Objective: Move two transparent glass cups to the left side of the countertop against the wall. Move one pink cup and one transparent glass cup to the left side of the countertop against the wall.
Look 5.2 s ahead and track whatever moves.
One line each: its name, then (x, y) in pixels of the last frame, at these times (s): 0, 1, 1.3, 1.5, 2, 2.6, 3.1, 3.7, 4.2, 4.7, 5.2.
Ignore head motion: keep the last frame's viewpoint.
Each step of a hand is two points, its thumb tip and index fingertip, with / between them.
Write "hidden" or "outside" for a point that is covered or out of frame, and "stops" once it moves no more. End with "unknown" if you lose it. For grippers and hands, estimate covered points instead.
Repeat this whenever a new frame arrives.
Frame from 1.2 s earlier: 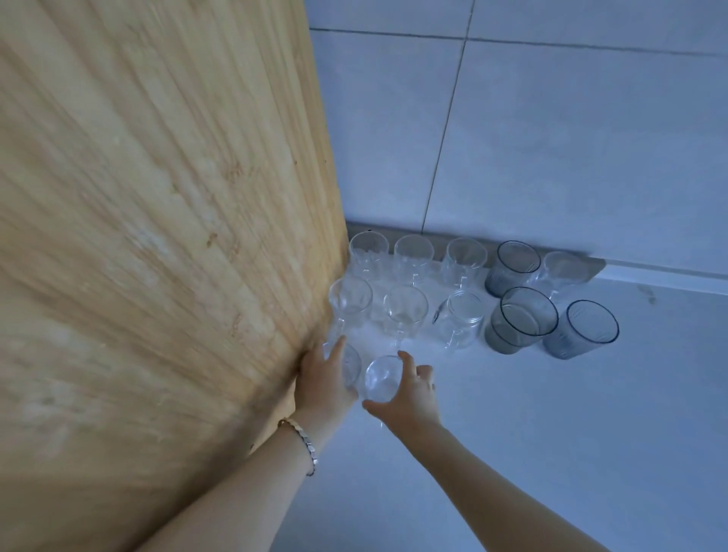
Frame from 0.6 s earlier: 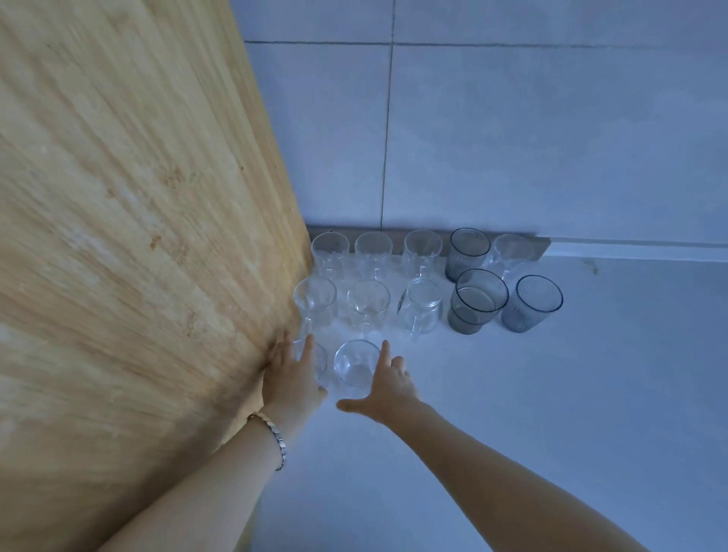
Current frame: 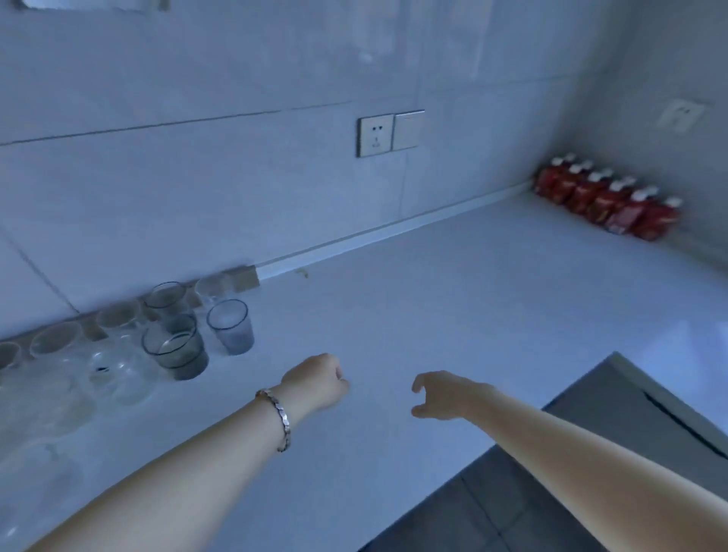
pink mug: hidden outside outside outside outside outside outside outside (154, 501) (144, 428) (153, 421)
clear glass with red print: hidden outside outside outside outside outside outside (553, 480) (309, 419) (225, 403) (176, 397)
left hand: (340, 379)/(342, 379) outside outside outside outside outside outside outside/(427, 516) (183, 499)/(132, 467) (146, 426)/(116, 403) (147, 420)/(117, 394)
right hand: (412, 406)/(411, 384) outside outside outside outside outside outside (561, 508)/(505, 439) (316, 440)/(274, 401) (215, 418)/(214, 379) (179, 409)/(163, 372)

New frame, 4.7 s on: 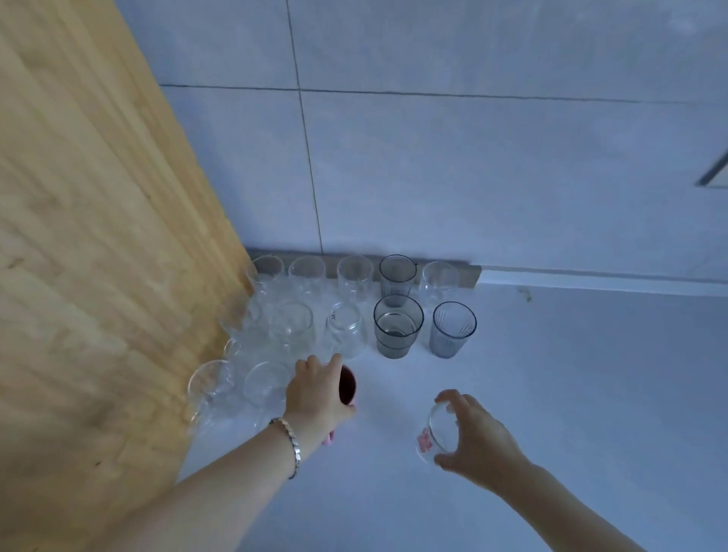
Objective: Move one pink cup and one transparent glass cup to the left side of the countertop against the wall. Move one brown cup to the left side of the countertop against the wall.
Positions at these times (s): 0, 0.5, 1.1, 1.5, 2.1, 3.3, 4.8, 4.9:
pink mug: (344, 390) (349, 385) (323, 383) stops
clear glass with red print: (439, 431) (387, 386) stops
left hand: (358, 404)/(339, 364) (357, 394)/(338, 351) (372, 435)/(365, 361) (691, 524)/(663, 493) outside unknown
right hand: (427, 443)/(431, 395) (384, 399)/(377, 351) (426, 417)/(434, 379) outside unknown

